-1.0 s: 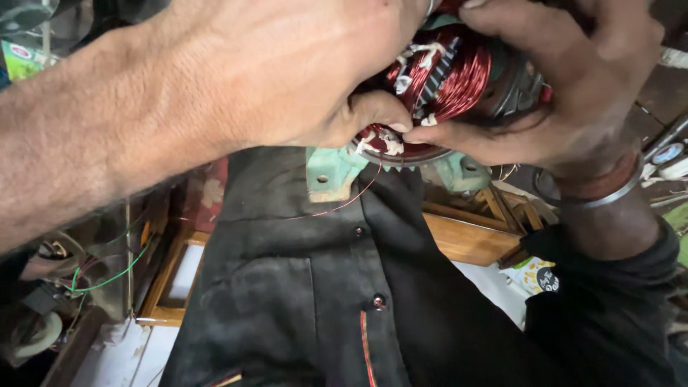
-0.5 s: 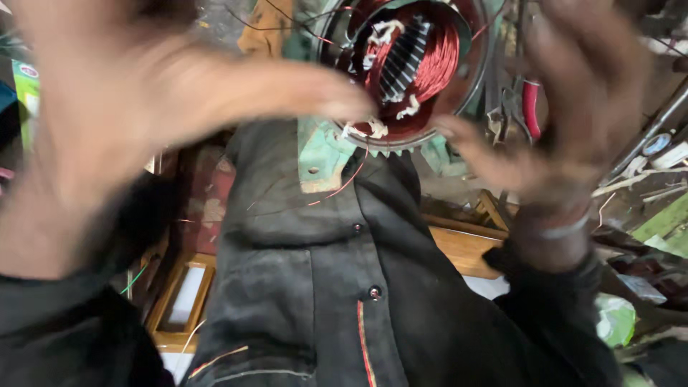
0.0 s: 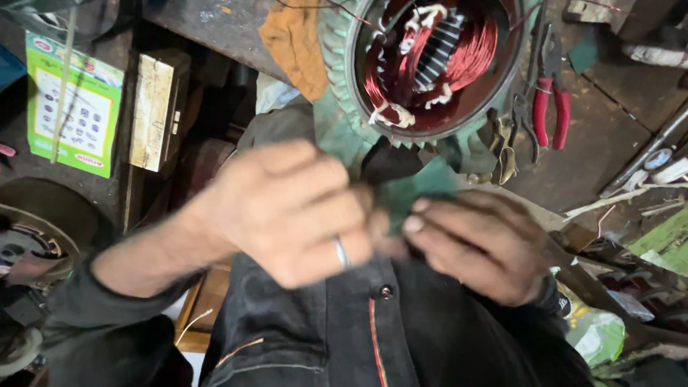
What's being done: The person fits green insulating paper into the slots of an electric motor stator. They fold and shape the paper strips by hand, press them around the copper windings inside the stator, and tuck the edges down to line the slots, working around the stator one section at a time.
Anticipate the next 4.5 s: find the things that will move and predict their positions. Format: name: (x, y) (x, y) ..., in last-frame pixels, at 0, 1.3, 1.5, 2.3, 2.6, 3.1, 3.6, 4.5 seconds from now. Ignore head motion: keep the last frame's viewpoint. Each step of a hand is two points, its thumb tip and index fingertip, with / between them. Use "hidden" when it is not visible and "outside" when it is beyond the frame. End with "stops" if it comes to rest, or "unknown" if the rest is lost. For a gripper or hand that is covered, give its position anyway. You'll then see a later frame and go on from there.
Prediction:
green insulating paper strip: (414, 193) (417, 110) (415, 118) (414, 114) (409, 115) (414, 117) (418, 112) (427, 112)
green motor stator with copper windings: (432, 56) (440, 41) (434, 48) (440, 56) (433, 62) (433, 52) (434, 46) (441, 36)
left hand: (376, 230)/(345, 210) (373, 65)/(365, 46) (378, 112)/(363, 89) (385, 75)/(354, 87) (371, 79)/(347, 89) (374, 72)/(348, 91) (377, 70)/(345, 78) (371, 78)/(351, 90)
right hand: (419, 237)/(414, 214) (439, 144)/(436, 129) (449, 155)/(437, 125) (459, 145)/(447, 124) (447, 138)/(441, 120) (462, 145)/(451, 118) (476, 119)/(463, 113) (482, 127)/(459, 114)

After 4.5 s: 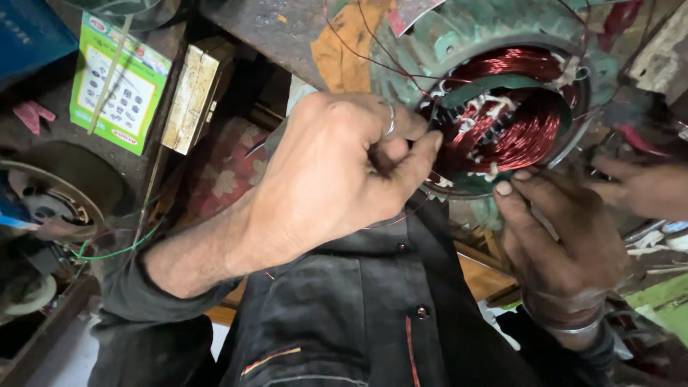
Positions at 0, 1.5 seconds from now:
left hand: (424, 148)/(402, 155) (459, 131)/(464, 48)
right hand: (516, 195)/(498, 183) (459, 227)/(499, 171)

